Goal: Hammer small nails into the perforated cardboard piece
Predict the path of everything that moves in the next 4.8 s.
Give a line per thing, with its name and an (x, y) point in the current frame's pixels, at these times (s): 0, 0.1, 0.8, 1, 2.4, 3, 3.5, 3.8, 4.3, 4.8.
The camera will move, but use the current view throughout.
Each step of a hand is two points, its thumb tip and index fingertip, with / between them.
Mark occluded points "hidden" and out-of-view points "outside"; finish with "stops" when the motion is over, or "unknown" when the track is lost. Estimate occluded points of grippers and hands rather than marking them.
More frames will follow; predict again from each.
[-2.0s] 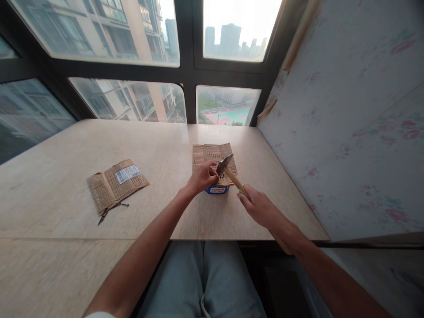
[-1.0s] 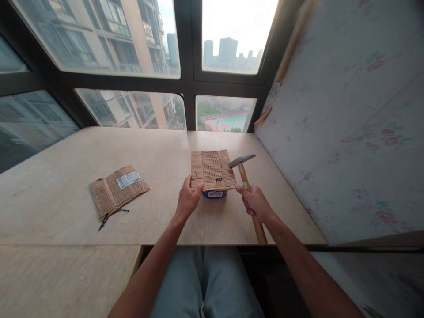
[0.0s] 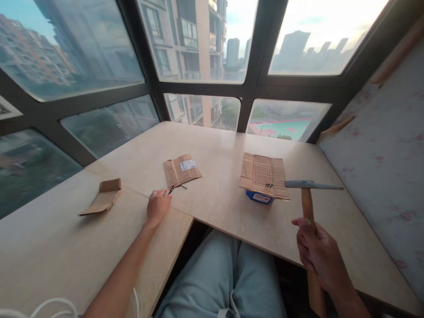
wooden-handled hammer: (309, 221) (300, 229) (300, 252) (300, 257) outside outside (339, 295) (324, 268) (319, 219) (312, 221)
small black nail: (170, 192) (168, 192) (162, 193) (161, 190) (259, 178) (264, 179) stops
left hand: (170, 194)/(168, 191) (170, 193)/(169, 192) (166, 193)/(166, 195) (162, 191)/(163, 191) (262, 179)/(261, 176) (264, 181)/(267, 178) stops
right hand: (297, 219)/(295, 225) (289, 229)/(286, 233) (286, 257)/(284, 260) (285, 262)/(284, 268) outside outside (327, 302)/(308, 295) (315, 274)/(301, 278) (312, 214)/(302, 224) (303, 213)/(297, 225)

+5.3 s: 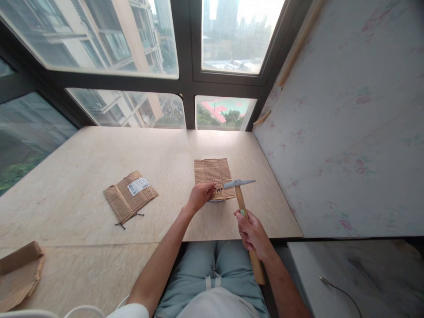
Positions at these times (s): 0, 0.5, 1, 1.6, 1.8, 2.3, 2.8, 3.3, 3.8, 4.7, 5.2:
wooden-handled hammer: (243, 212) (239, 209) (231, 201) (232, 202) (233, 200) (229, 200) (235, 199) (239, 218) (233, 237) (230, 240) (231, 235)
small black nail: (123, 226) (123, 226) (123, 226) (123, 226) (123, 226) (123, 226) (123, 226) (123, 226) (123, 226) (108, 229) (145, 213)
left hand: (213, 189)/(217, 185) (214, 190)/(217, 186) (214, 191)/(216, 183) (214, 191)/(216, 185) (215, 191)/(216, 185) (214, 191)/(216, 185) (214, 191)/(216, 183) (190, 194)/(189, 185) (123, 228)/(118, 226) (106, 231)/(112, 226) (142, 216)/(140, 214)
right hand: (236, 212)/(237, 216) (232, 210)/(232, 213) (232, 207)/(233, 214) (232, 207)/(232, 213) (233, 205)/(233, 212) (231, 207)/(232, 213) (235, 206)/(235, 213) (236, 224)/(237, 231) (230, 247)/(234, 253) (225, 250)/(233, 258) (227, 244)/(231, 251)

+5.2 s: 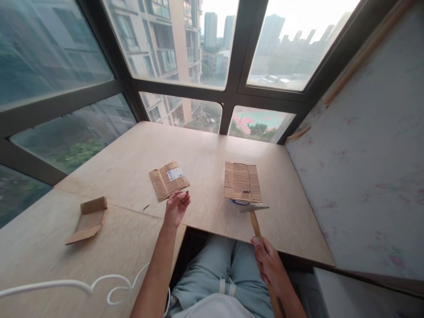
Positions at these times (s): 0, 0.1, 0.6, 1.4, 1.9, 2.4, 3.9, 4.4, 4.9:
wooden-handled hammer: (258, 232) (260, 231) (268, 226) (270, 222) (269, 223) (268, 222) (270, 226) (270, 226) (264, 208)
small black nail: (186, 193) (197, 192) (229, 191) (239, 186) (237, 183) (239, 184) (242, 190) stops
left hand: (185, 194)/(183, 193) (196, 194)/(192, 193) (229, 192)/(225, 193) (241, 185)/(239, 184) (241, 184)/(237, 183) (245, 186)/(240, 179) (242, 189)/(244, 189) (242, 190)/(243, 187) (241, 191)/(242, 184)
right hand: (253, 238)/(255, 248) (255, 234)/(256, 245) (264, 226)/(263, 235) (265, 222)/(266, 233) (264, 223)/(264, 232) (263, 222)/(263, 231) (265, 224)/(264, 232) (266, 224)/(264, 232) (262, 211)/(259, 217)

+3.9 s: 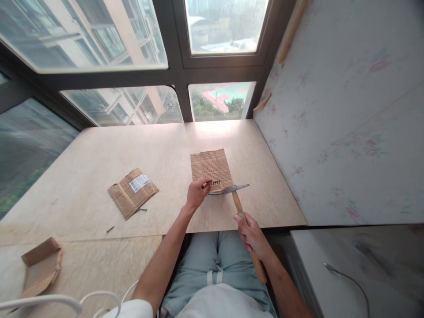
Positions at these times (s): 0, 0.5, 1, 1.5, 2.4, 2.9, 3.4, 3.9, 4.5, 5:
wooden-handled hammer: (241, 215) (241, 214) (233, 198) (230, 197) (228, 195) (229, 196) (229, 196) (233, 200) (238, 202) (232, 207)
left hand: (210, 183)/(213, 181) (211, 183)/(212, 179) (210, 184)/(210, 176) (211, 184)/(210, 176) (211, 184)/(211, 177) (211, 184)/(210, 176) (211, 185)/(211, 176) (210, 185)/(210, 174) (205, 187)/(206, 176) (120, 237)/(117, 229)
right hand: (235, 214)/(237, 221) (235, 214)/(237, 221) (230, 202)/(229, 208) (227, 201)/(227, 205) (228, 201)/(228, 205) (227, 201)/(227, 204) (228, 201)/(229, 206) (232, 206)/(233, 212) (233, 206)/(236, 213) unknown

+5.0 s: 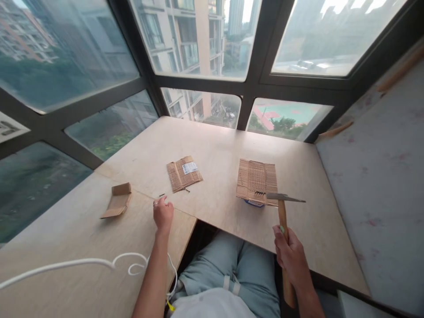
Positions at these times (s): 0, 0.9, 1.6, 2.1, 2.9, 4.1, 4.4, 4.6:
wooden-handled hammer: (278, 222) (264, 226) (287, 244) (292, 236) (292, 237) (291, 237) (291, 229) (288, 219)
small black nail: (162, 195) (168, 191) (240, 183) (255, 185) (255, 189) stops
left hand: (169, 202)/(168, 195) (167, 191)/(167, 190) (239, 182)/(239, 181) (256, 187)/(256, 181) (254, 188)/(255, 189) (255, 189)/(255, 187) stops

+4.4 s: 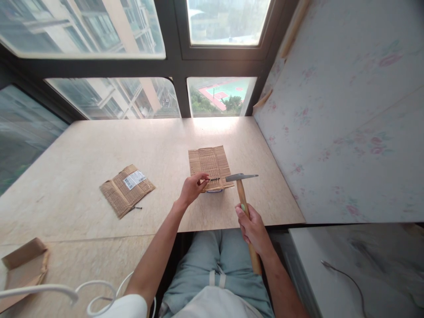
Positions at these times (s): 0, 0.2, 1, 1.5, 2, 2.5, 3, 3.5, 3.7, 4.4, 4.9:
wooden-handled hammer: (244, 207) (240, 199) (230, 191) (228, 192) (226, 194) (227, 192) (225, 192) (225, 192) (228, 190) (247, 209) (250, 215)
left hand: (208, 181)/(208, 176) (207, 181)/(208, 175) (208, 182)/(209, 178) (208, 182)/(208, 179) (208, 182)/(209, 177) (208, 182)/(209, 175) (208, 182)/(209, 173) (207, 182)/(208, 172) (207, 182)/(208, 172) (202, 183)/(202, 171) (142, 214)/(137, 210)
right hand: (237, 207)/(236, 211) (234, 203)/(233, 205) (228, 198)/(226, 201) (226, 200)/(225, 203) (226, 201)/(226, 205) (227, 199)/(227, 202) (226, 200)/(226, 204) (226, 201)/(227, 204) (229, 199)/(229, 203) (240, 213)/(242, 217) (242, 221)/(244, 225)

